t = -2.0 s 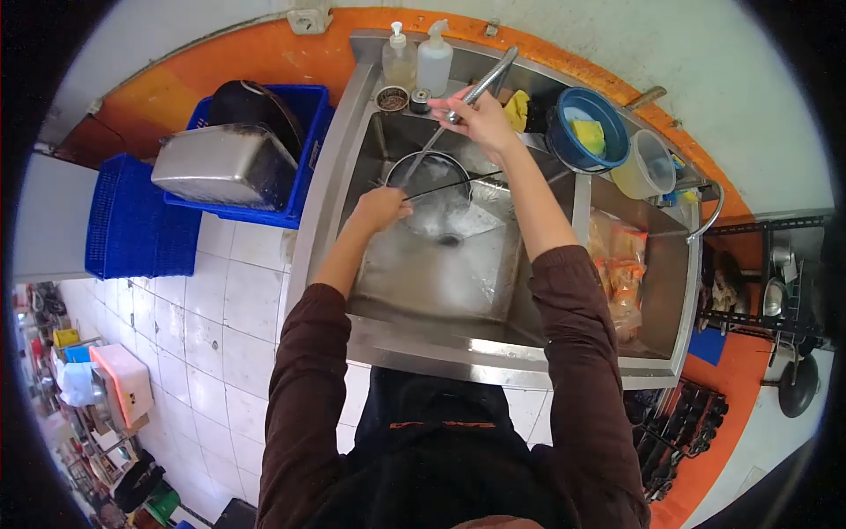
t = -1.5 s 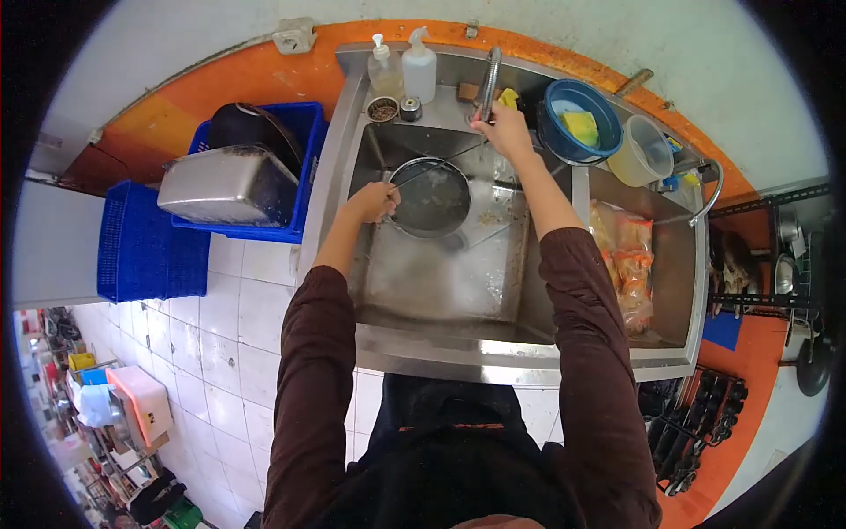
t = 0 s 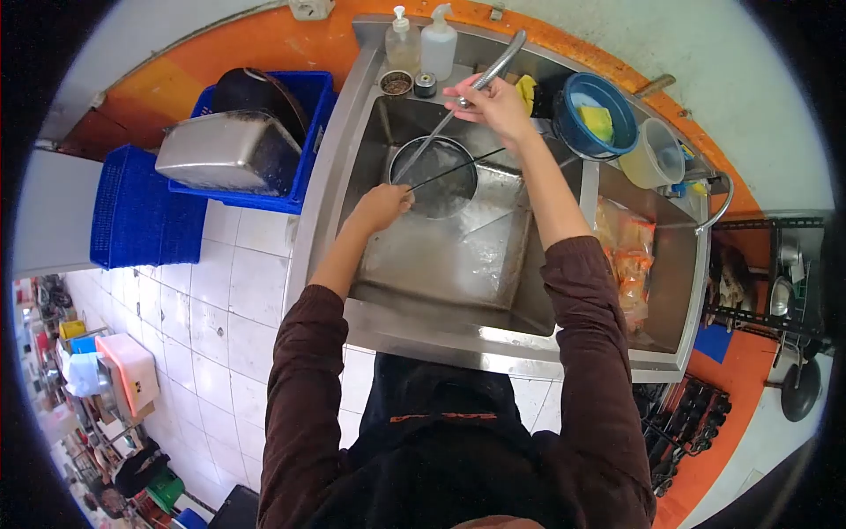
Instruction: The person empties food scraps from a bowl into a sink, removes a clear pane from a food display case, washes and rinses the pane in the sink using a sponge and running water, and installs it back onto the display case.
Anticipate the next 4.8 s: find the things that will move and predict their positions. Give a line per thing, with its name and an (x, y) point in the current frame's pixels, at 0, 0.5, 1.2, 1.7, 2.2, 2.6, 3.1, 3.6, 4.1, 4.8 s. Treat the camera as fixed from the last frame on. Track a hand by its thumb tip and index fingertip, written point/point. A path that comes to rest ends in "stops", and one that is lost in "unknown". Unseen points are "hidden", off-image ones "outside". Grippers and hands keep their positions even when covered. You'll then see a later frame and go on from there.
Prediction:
clear glass pane: (449, 212) (453, 210) (459, 205) (457, 201) (463, 198) (460, 200) (447, 199) (452, 208) (450, 221) (440, 229)
flexible chrome faucet spout: (494, 67) (521, 68) (528, 72) (528, 72) (528, 72) (528, 72) (528, 72) (528, 72) (528, 72) (489, 63)
left hand: (408, 205)/(407, 200) (410, 204)/(405, 199) (406, 195)/(406, 187) (404, 192)/(403, 183) (403, 195)/(401, 183) (405, 197)/(401, 192) (403, 205)/(399, 191) (404, 208)/(401, 196) (378, 230)/(382, 220) (422, 200)/(414, 203)
right hand: (462, 86)/(460, 87) (495, 113)/(503, 107) (465, 196)/(482, 195) (465, 193)/(480, 192) (526, 119)/(518, 117) (526, 137)/(506, 144) (491, 209)/(493, 208) (472, 213)/(477, 221) (522, 177)/(518, 197) (463, 76)/(471, 69)

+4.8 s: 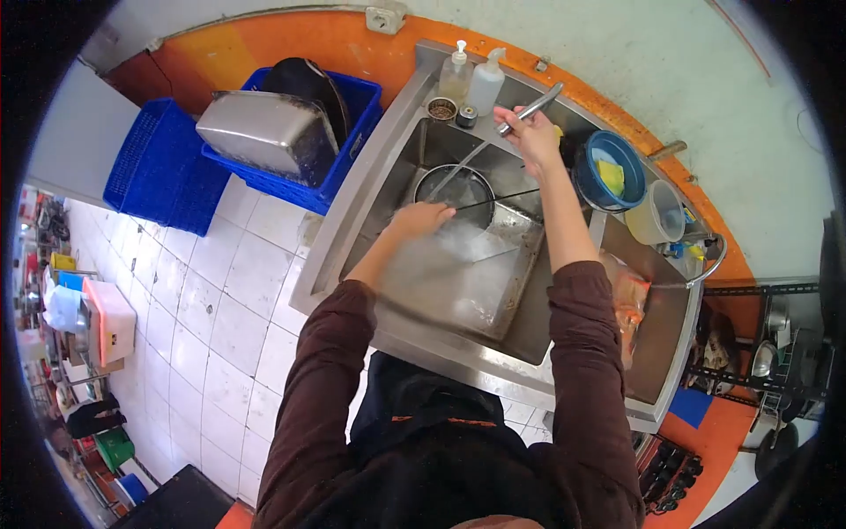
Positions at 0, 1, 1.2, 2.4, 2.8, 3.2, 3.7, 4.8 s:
flexible chrome faucet spout: (531, 107) (552, 120) (548, 119) (536, 111) (559, 120) (551, 121) stops
left hand: (450, 213)/(442, 215) (438, 224)/(432, 215) (443, 229)/(435, 221) (431, 217)/(415, 219) (405, 220)/(408, 217) (396, 242)/(400, 236) (398, 248)/(397, 244) (334, 238)/(328, 237)
right hand: (509, 113)/(516, 109) (536, 146)/(544, 137) (527, 141)/(534, 133) (510, 120)/(519, 118) (545, 149)/(554, 142) (551, 158)/(550, 155) (552, 208)/(538, 209) (637, 243)/(624, 232)

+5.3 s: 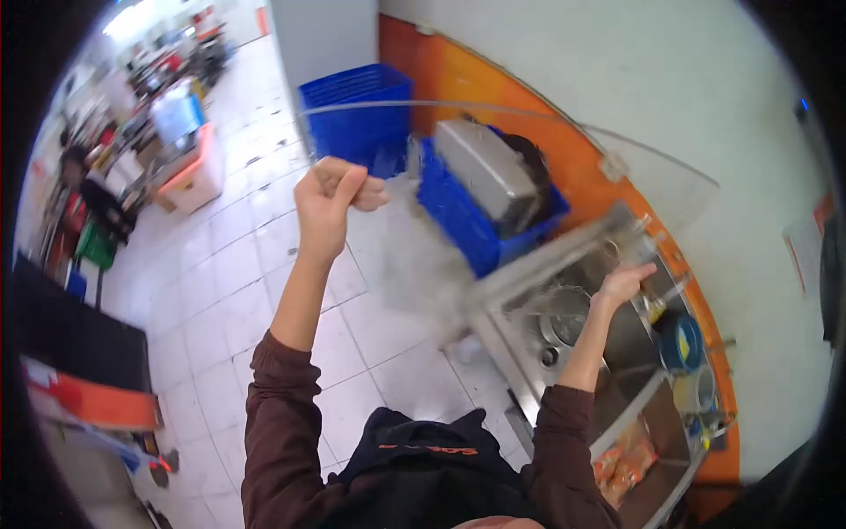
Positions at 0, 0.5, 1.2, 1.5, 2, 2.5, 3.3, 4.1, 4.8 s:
clear glass pane: (476, 225) (214, 272) (92, 258) (91, 243) (66, 236) (55, 254) (48, 244) (61, 204) (73, 173)
left hand: (358, 174)/(358, 179) (161, 277)/(167, 280) (76, 286)/(78, 288) (77, 262)/(78, 264) (55, 253)/(57, 254) (48, 269)/(49, 270) (41, 255)/(41, 256) (56, 210)/(56, 210) (67, 178)/(68, 178)
right hand: (651, 266)/(620, 276) (267, 210)/(280, 226) (108, 214)/(114, 217) (103, 206)/(107, 209) (71, 207)/(76, 208) (60, 234)/(62, 234) (53, 230)/(55, 231) (67, 190)/(68, 192) (80, 163)/(80, 165)

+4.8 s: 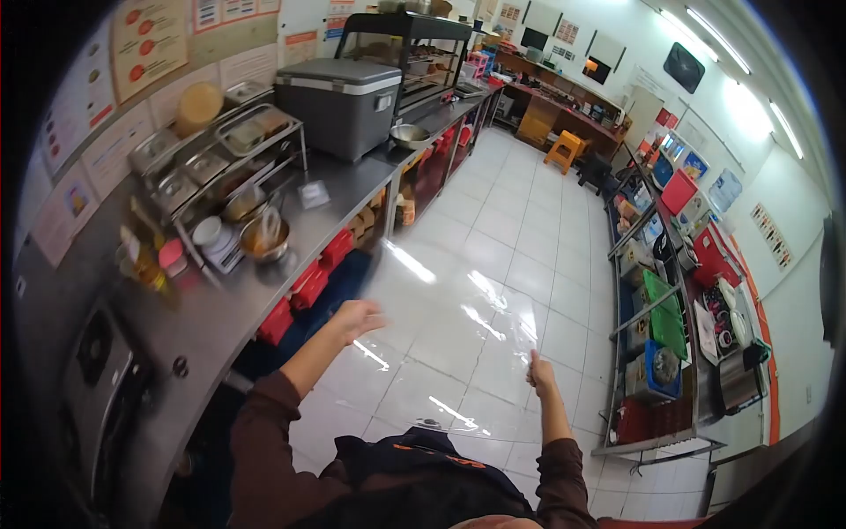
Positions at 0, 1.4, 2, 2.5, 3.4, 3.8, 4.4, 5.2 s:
clear glass pane: (447, 339) (441, 71) (427, 67) (423, 65) (419, 67) stops
left hand: (377, 306)/(381, 307) (424, 74)/(425, 77) (415, 72)/(413, 75) (411, 72)/(410, 75) stops
right hand: (532, 350)/(530, 369) (467, 70)/(468, 78) (447, 65)/(446, 71) (446, 64)/(444, 70) (445, 66)/(443, 71) (446, 66)/(441, 70) (445, 68)/(440, 71) (439, 62)/(432, 65)

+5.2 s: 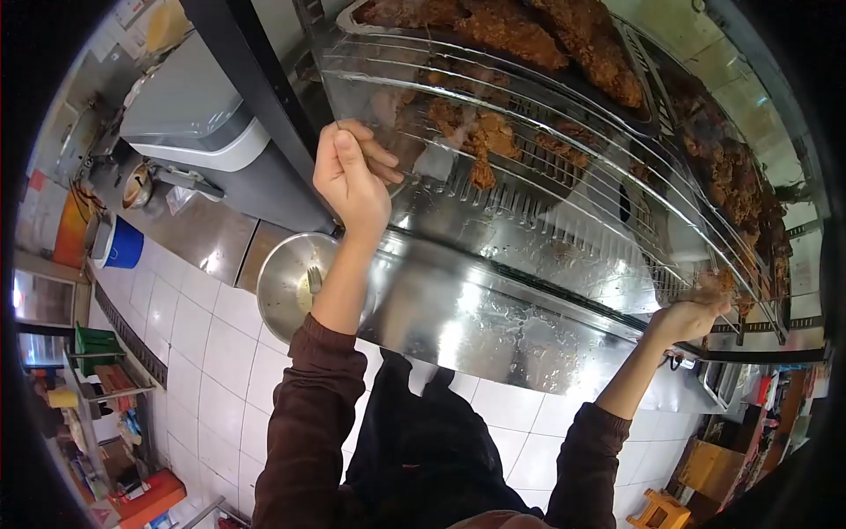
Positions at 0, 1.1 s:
clear glass pane: (555, 198) (558, 175)
left hand: (337, 133)/(368, 135) (432, 427)/(437, 412)
right hand: (727, 308)/(712, 278) (697, 301)/(686, 292)

